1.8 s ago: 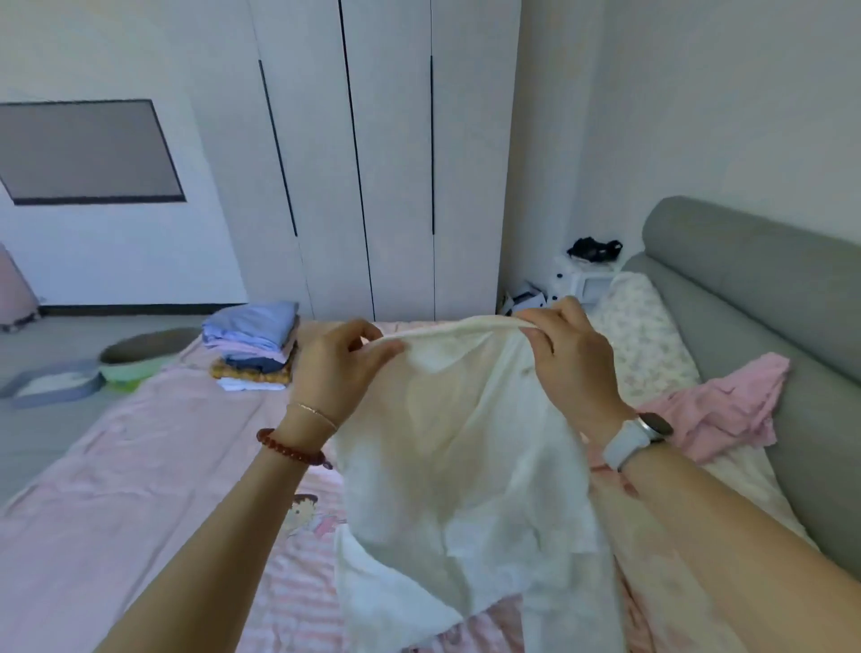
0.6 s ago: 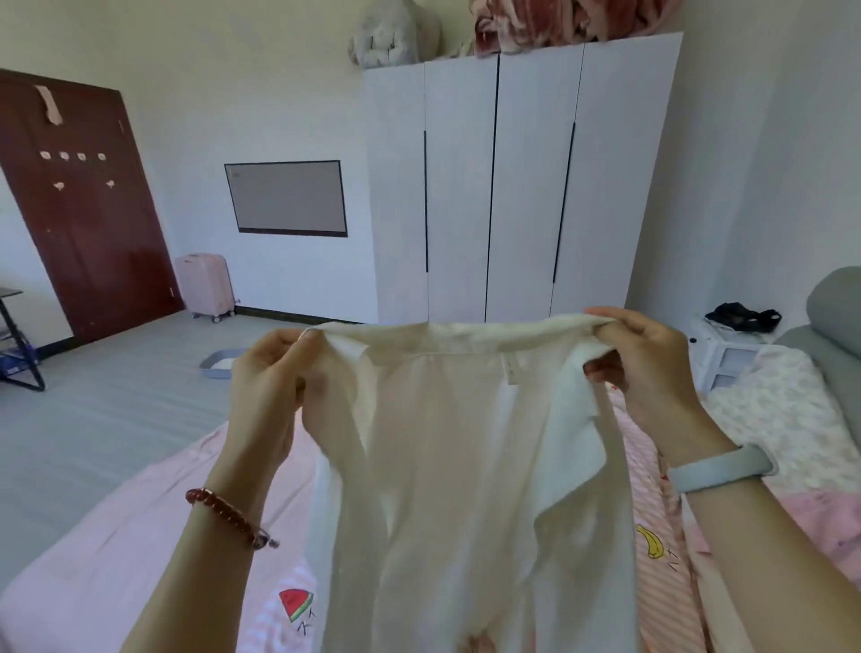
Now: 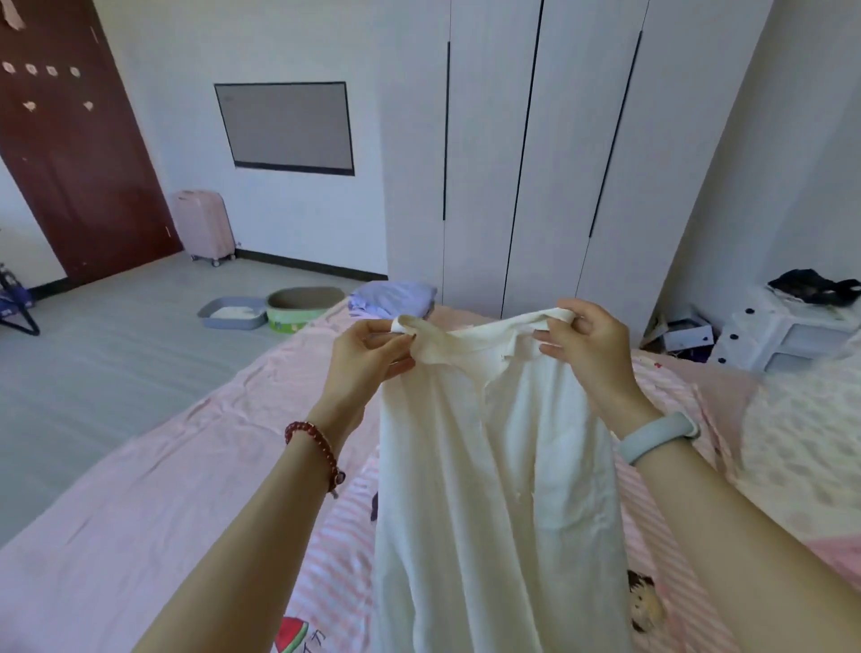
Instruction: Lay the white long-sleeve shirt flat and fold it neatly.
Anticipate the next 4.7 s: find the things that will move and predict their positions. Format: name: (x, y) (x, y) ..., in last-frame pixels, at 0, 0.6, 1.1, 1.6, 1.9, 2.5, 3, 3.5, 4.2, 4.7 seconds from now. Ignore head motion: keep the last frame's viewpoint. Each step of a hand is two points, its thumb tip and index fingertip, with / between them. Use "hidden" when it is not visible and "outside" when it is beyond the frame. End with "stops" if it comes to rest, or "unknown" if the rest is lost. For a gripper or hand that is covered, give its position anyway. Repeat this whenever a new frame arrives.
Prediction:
white long-sleeve shirt: (495, 525) (475, 548) (477, 559) (478, 563) (479, 573) (476, 570) (471, 571) (470, 564) (474, 566) (479, 569)
left hand: (410, 337)/(406, 328) (438, 531)/(438, 523) outside (361, 646)/outside outside outside outside outside outside outside
right hand: (553, 321)/(553, 301) (515, 531)/(513, 525) (548, 634)/(549, 648) outside outside outside outside outside outside outside/(705, 652)

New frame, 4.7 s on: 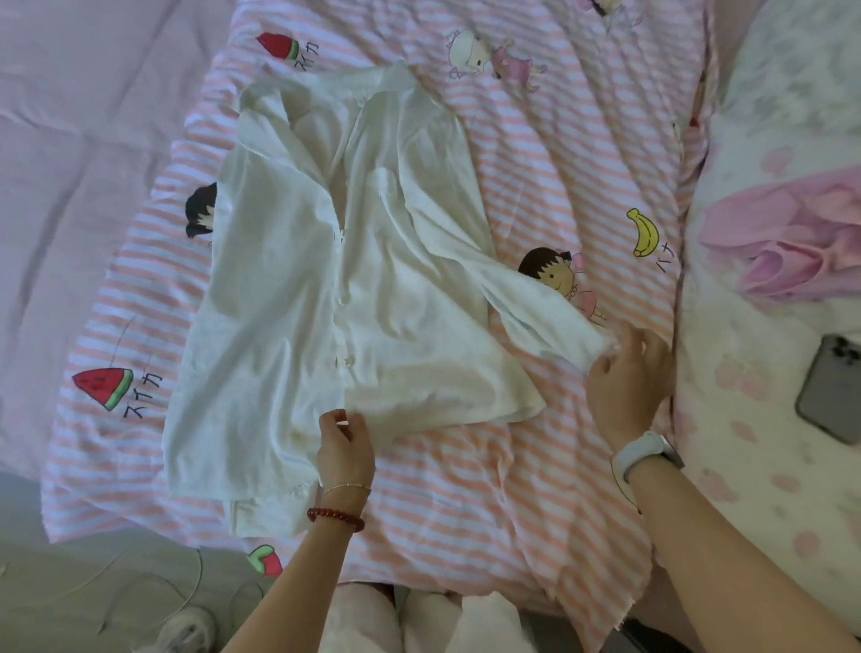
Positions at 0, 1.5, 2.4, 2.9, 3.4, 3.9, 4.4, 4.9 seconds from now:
white long-sleeve shirt: (343, 283) (356, 295) (356, 305) (350, 298) (339, 297) (340, 251) (343, 244) (342, 234)
left hand: (353, 409)/(350, 412) (372, 472)/(362, 475) (356, 491)/(334, 501) (342, 429)/(340, 412) (219, 184)/(229, 186) (256, 104)/(233, 84) (240, 91)/(248, 84) (268, 58)/(259, 65)
right hand: (609, 360)/(614, 329) (560, 427)/(562, 428) (442, 484)/(428, 445) (412, 419)/(407, 406) (319, 195)/(328, 197) (314, 113)/(317, 108) (384, 84)/(380, 67) (374, 54)/(382, 40)

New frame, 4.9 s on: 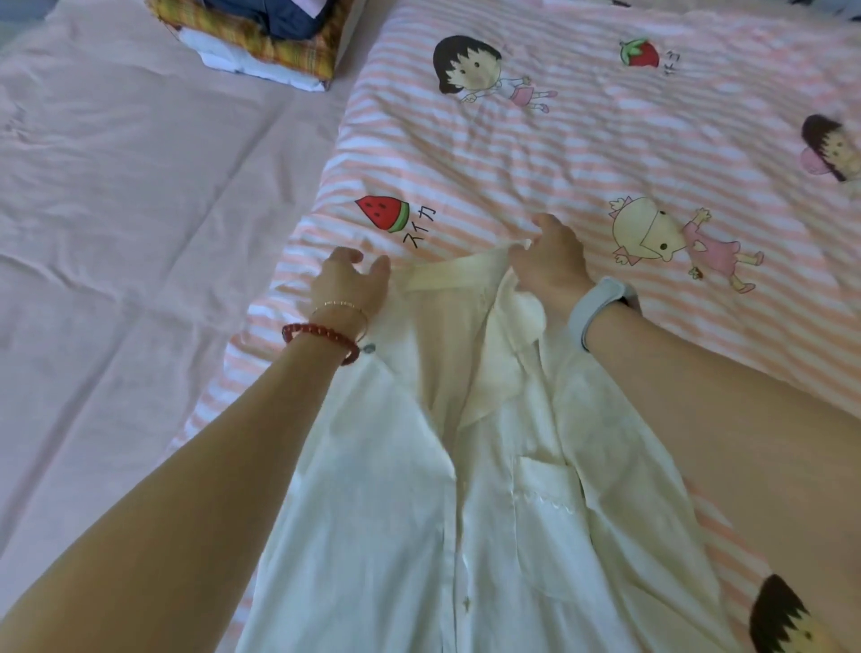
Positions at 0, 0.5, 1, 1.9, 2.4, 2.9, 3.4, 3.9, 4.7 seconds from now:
white long-sleeve shirt: (464, 545) (464, 551) (460, 552) (473, 592) outside outside outside outside outside
left hand: (375, 250)/(359, 248) (431, 283)/(414, 316) (413, 312)/(425, 314) (289, 511)/(272, 480) (236, 521)/(232, 510) outside outside outside (176, 423)/(193, 402)
right hand: (521, 240)/(529, 214) (528, 365)/(536, 314) (439, 415)/(444, 396) (463, 612)/(451, 569) outside/(449, 637) outside outside outside (215, 559)/(209, 515)

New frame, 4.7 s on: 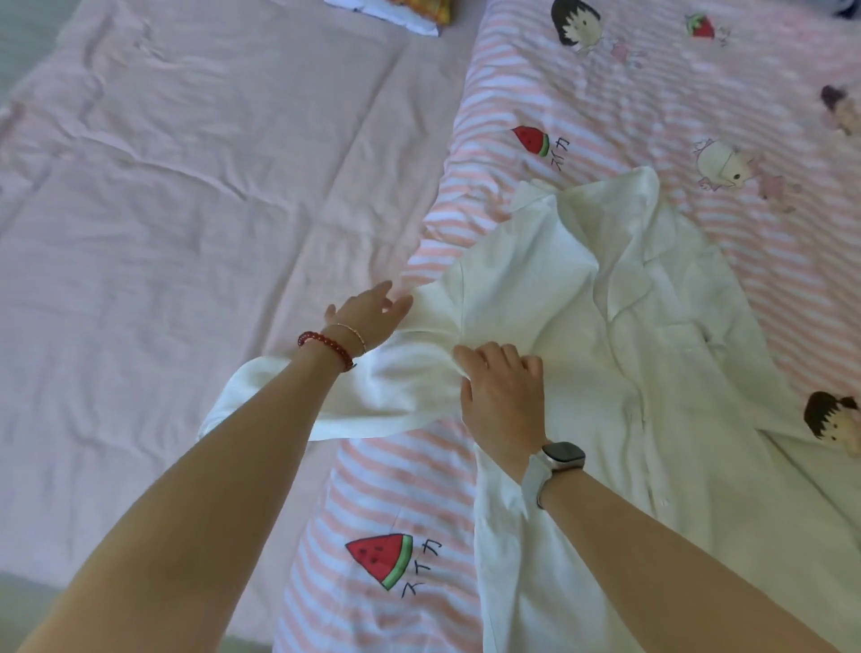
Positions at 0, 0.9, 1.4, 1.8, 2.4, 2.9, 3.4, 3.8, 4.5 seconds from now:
white long-sleeve shirt: (639, 438) (653, 430) (643, 422) (641, 419) (629, 419) (635, 440) (623, 444) (632, 451) (610, 433)
left hand: (407, 297)/(394, 290) (434, 275)/(426, 254) (413, 277)/(400, 280) (395, 292)/(376, 264) (507, 571)/(489, 590) (502, 629)/(492, 641) outside/(489, 649) outside outside/(525, 601)
right hand: (473, 384)/(463, 355) (536, 402)/(512, 363) (497, 428)/(490, 385) (539, 492)/(546, 447) (662, 585)/(670, 569) (660, 618)/(653, 606) (650, 608)/(660, 588) outside (624, 650)/(612, 587)

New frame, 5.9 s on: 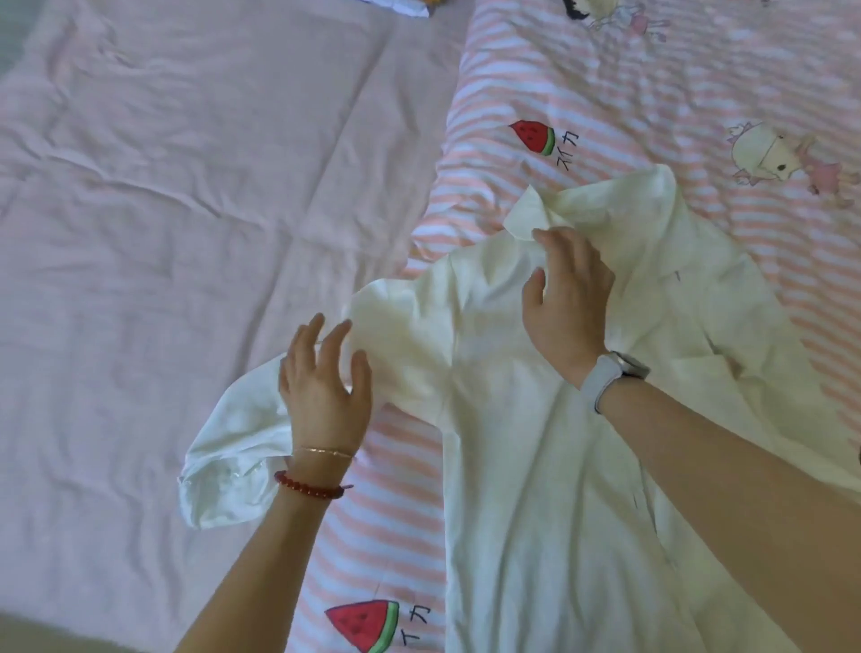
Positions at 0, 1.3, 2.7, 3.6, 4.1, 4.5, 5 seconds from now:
white long-sleeve shirt: (626, 471) (592, 471) (666, 515) (792, 445) (814, 374) (806, 344) (794, 399)
left hand: (360, 349)/(345, 324) (107, 446)/(101, 455) (623, 404)/(603, 347) (849, 356)/(847, 322) outside outside outside
right hand: (540, 272)/(534, 236) (324, 433)/(311, 422) outside/(853, 506) outside outside outside outside

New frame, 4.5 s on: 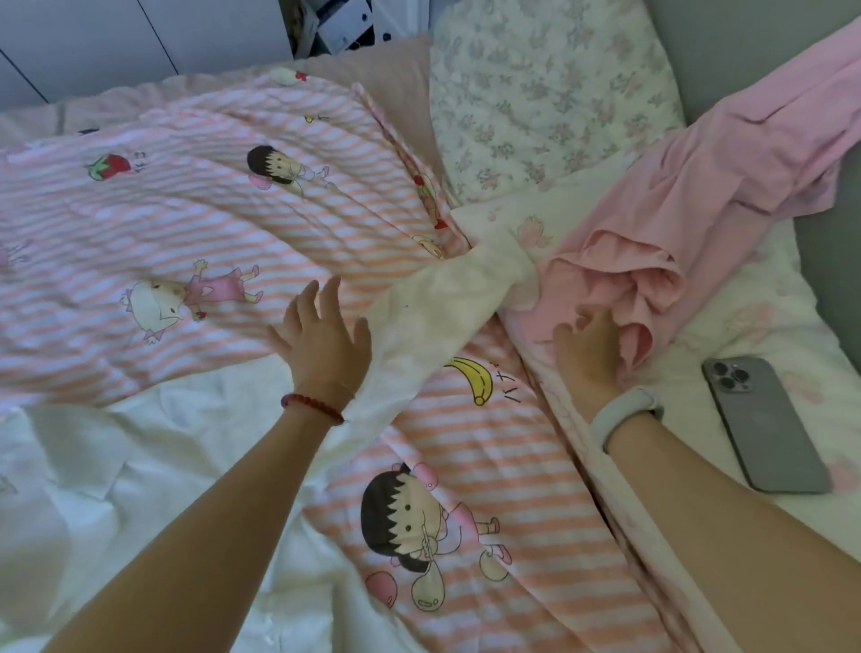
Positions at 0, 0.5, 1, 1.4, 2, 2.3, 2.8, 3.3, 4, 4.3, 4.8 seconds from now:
white long-sleeve shirt: (121, 552) (146, 618) outside outside outside outside outside outside outside outside outside
left hand: (359, 321)/(336, 279) (426, 431)/(424, 392) (35, 625)/(145, 584) outside outside outside outside outside outside outside outside
right hand: (564, 325)/(572, 306) (504, 272)/(479, 288) (228, 553)/(222, 546) outside outside outside (44, 598)/(31, 585) (9, 510)/(32, 518) (55, 408)/(44, 389) (42, 425)/(48, 414) (36, 532)/(26, 501)

